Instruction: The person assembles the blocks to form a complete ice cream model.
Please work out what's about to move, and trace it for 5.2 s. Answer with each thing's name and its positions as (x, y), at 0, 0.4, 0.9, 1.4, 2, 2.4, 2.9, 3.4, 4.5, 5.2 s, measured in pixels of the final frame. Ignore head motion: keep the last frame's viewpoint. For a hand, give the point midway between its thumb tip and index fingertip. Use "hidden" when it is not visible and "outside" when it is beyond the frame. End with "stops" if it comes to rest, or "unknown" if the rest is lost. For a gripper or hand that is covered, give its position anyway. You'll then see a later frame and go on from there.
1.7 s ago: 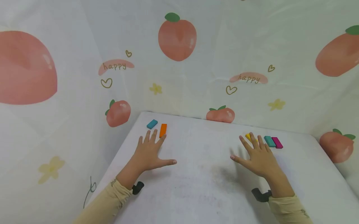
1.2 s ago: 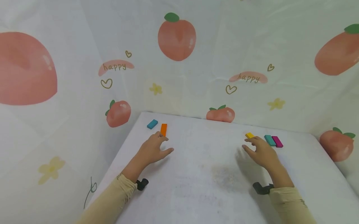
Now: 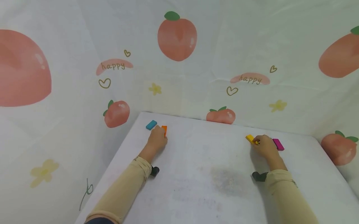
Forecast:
long orange block: (164, 131) (171, 137) (183, 151) (191, 164) (194, 171) stops
yellow block: (252, 139) (245, 139) (230, 141) (216, 145) (205, 150) (206, 151) (205, 152) (196, 155) (195, 157) (195, 158)
left hand: (163, 138) (169, 145) (182, 159) (192, 174) (196, 170) (201, 150) (200, 150) (192, 155) (190, 158) (189, 158)
right hand: (254, 145) (248, 145) (232, 146) (217, 150) (208, 156) (209, 155) (207, 156) (200, 159) (219, 146) (270, 141)

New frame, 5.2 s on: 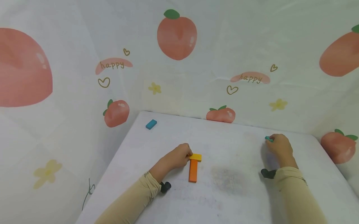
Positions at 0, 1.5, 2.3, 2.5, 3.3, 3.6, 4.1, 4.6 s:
teal green block: (269, 139) (233, 139) (205, 144) (201, 145) (196, 150) stops
right hand: (270, 140) (235, 142) (207, 146) (203, 148) (198, 154) (196, 155) (196, 155) (226, 142)

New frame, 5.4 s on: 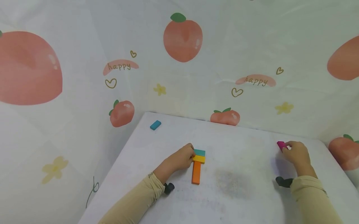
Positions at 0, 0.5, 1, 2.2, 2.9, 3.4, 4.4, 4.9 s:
magenta block: (283, 146) (283, 146) (275, 144) (220, 139) (203, 144) (199, 147) stops
right hand: (287, 148) (287, 151) (279, 149) (222, 142) (205, 147) (202, 149) (201, 158) (201, 159)

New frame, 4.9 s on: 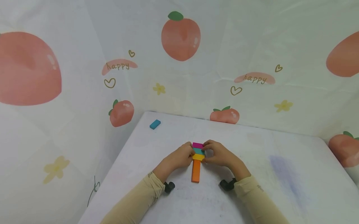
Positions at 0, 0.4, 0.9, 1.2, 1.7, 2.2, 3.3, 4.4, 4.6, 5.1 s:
left hand: (193, 158) (193, 160) (193, 158) (193, 157) (193, 156) (193, 156) (194, 155) (164, 126) (157, 123) (151, 123)

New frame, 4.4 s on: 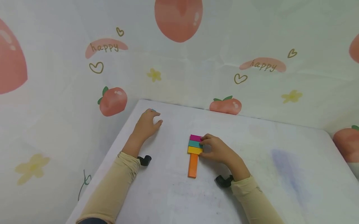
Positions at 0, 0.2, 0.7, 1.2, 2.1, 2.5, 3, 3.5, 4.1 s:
blue block: (152, 111) (151, 114) (150, 114) (150, 114) (167, 117) (178, 120) (192, 126) (198, 131) (199, 133)
left hand: (159, 118) (152, 115) (145, 115) (145, 116) (162, 118) (173, 122) (186, 128) (191, 131) (193, 133)

